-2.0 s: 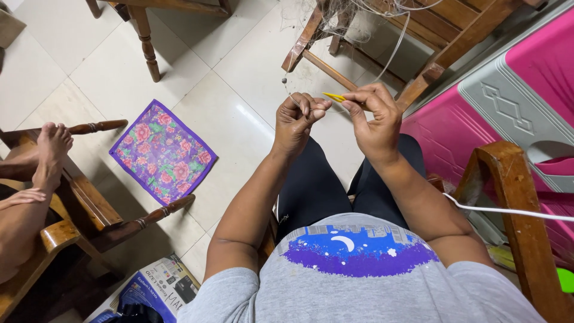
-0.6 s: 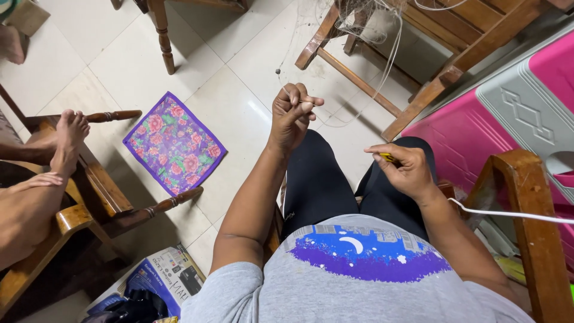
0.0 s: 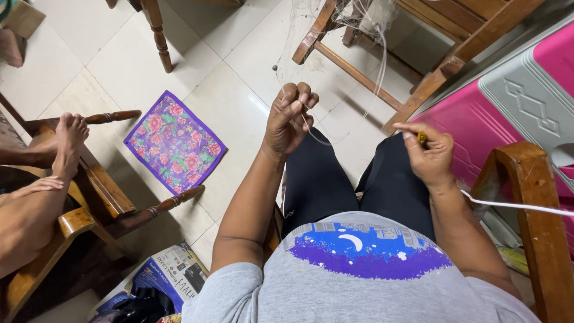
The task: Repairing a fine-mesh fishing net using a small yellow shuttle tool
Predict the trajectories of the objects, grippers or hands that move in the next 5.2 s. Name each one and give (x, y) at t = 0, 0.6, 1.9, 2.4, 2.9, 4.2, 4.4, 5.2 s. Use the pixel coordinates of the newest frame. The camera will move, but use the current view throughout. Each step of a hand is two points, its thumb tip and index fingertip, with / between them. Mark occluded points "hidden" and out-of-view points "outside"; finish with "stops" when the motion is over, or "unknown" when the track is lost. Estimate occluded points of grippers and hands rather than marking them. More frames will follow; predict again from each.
yellow netting shuttle: (422, 137) (409, 184) (357, 108) (384, 116) (416, 117) (412, 155) (378, 169) (381, 83)
fine-mesh fishing net: (352, 23) (355, 25) (353, 29) (342, 26) (334, 27) (338, 27) stops
left hand: (302, 103)/(284, 105) (338, 113)/(323, 113) (338, 112)/(317, 110) (318, 96)/(298, 100) (312, 97)/(295, 99) (306, 96)/(284, 110) (328, 104)/(313, 102) (314, 103)/(311, 104)
right hand: (404, 133)/(395, 128) (383, 182)/(374, 184) (338, 121)/(336, 118) (371, 131)/(374, 99) (404, 116)/(396, 112) (389, 156)/(377, 155) (350, 191)/(334, 188) (342, 84)/(354, 80)

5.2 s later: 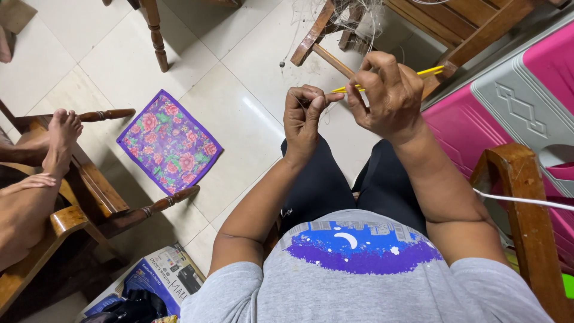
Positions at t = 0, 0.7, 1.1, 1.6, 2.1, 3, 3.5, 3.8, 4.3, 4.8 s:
yellow netting shuttle: (386, 81) (368, 83) (335, 104) (380, 141) (443, 140) (369, 93) (359, 98) (344, 111) (336, 113) (420, 125)
left hand: (319, 100)/(316, 100) (322, 97)/(321, 95) (323, 95)/(321, 92) (304, 90)/(304, 87) (318, 97)/(312, 95) (299, 108)/(322, 102) (287, 103)/(325, 103) (277, 104)/(326, 104) (275, 108)/(324, 103) (303, 100)/(300, 95)
right hand: (348, 81)/(359, 78) (347, 92)/(348, 87) (317, 126)/(308, 130) (367, 141)/(375, 119) (437, 129)/(432, 126) (344, 97)/(340, 92) (339, 110)/(345, 102) (337, 115)/(351, 108) (334, 112)/(339, 105) (420, 128)/(425, 123)

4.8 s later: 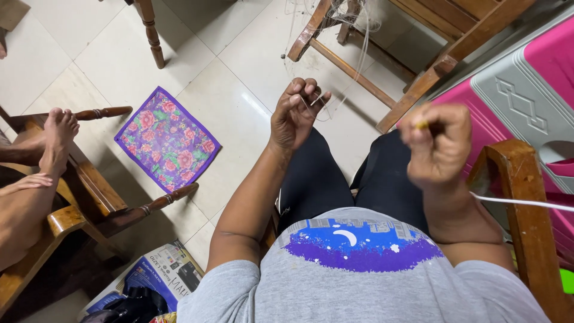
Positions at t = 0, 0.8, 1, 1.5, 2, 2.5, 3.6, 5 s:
yellow netting shuttle: (421, 125) (459, 148) (442, 159) (449, 146) (374, 165) (343, 123) (527, 65) (464, 114)
left hand: (300, 99)/(297, 93) (313, 102)/(309, 101) (307, 102)/(306, 99) (301, 105)/(299, 104) (330, 111)/(315, 108) (324, 104)/(309, 104) (314, 99)/(300, 100) (310, 105)/(301, 107)
right hand: (420, 128)/(425, 123) (422, 132)/(413, 132) (410, 149)/(402, 146) (421, 138)/(413, 132) (348, 175)/(327, 161) (342, 127)/(336, 94) outside/(558, 85) (472, 114)/(465, 106)

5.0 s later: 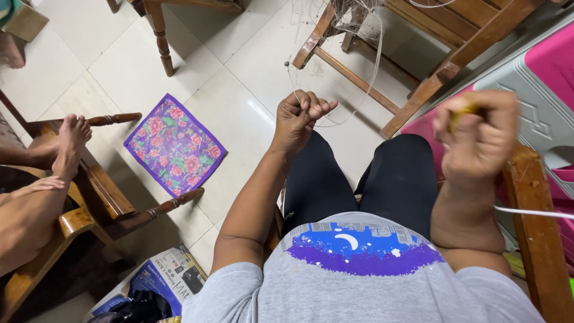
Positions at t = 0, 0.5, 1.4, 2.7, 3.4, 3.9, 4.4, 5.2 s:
yellow netting shuttle: (463, 115) (405, 121) (362, 99) (379, 124) (402, 121) (365, 164) (395, 75) (356, 106)
left hand: (314, 109)/(305, 111) (307, 109)/(299, 109) (338, 114)/(323, 108) (315, 97)/(302, 99) (308, 105)/(293, 106) (331, 113)/(327, 114) (319, 106)/(317, 105) (328, 110)/(327, 110)
right hand: (470, 114)/(464, 108) (407, 125)/(389, 116) (366, 106)/(359, 93) (374, 126)/(369, 121) (390, 126)/(385, 123) (339, 163)/(332, 165) (351, 83)/(362, 77) (325, 119)/(317, 118)

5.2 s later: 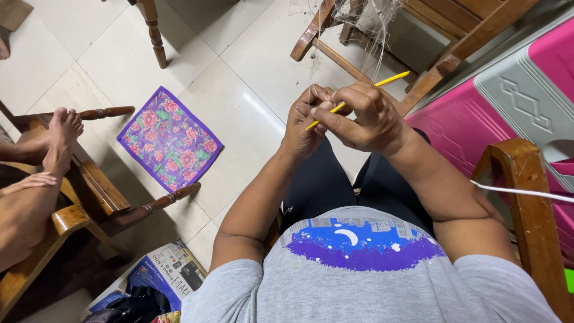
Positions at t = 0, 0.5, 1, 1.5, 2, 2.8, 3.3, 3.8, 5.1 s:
yellow netting shuttle: (357, 99) (342, 173) (409, 131) (399, 139) (358, 93) (344, 111) (410, 106) (426, 109) (352, 157)
fine-mesh fishing net: (350, 25) (341, 25) (347, 25) (348, 26) (343, 24) (351, 27) (341, 23) (351, 20) (349, 13)
left hand: (327, 104)/(326, 104) (314, 93)/(312, 90) (324, 101)/(321, 97) (337, 106)/(327, 104) (331, 101)/(321, 100) (334, 107)/(328, 105) (315, 96)/(303, 98) (319, 110)/(321, 106) (300, 67)/(309, 64)
right hand: (325, 112)/(317, 111) (340, 175)/(337, 170) (386, 108)/(377, 102) (380, 131)/(379, 119) (371, 93)/(361, 93) (336, 111)/(336, 111) (393, 111)/(399, 93) (409, 93)/(406, 92) (345, 146)/(342, 143)

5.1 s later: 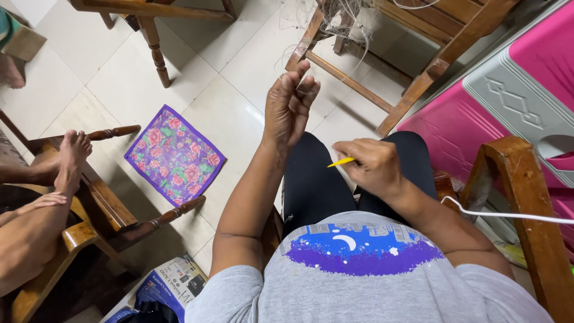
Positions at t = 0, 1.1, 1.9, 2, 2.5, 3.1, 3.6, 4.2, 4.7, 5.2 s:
yellow netting shuttle: (344, 161) (362, 151) (357, 155) (370, 140) (397, 109) (411, 230) (435, 245) (471, 269) (369, 166) (338, 180)
fine-mesh fishing net: (332, 27) (328, 32) (349, 36) (354, 37) (351, 35) (332, 33) (346, 42) (340, 29) (322, 33) (325, 39)
left hand: (289, 79)/(298, 76) (285, 98)/(293, 99) (332, 112)/(339, 118) (331, 113)/(338, 117) (299, 99)/(308, 107) (298, 120)/(309, 124) (311, 136)/(324, 143) (301, 124)/(312, 130) (278, 106)/(286, 113) (303, 114)/(293, 115)
right hand: (338, 152)/(334, 149) (357, 143)/(353, 145) (336, 147)/(329, 148) (349, 135)/(347, 133) (374, 92)/(370, 96) (432, 244)/(438, 249) unknown

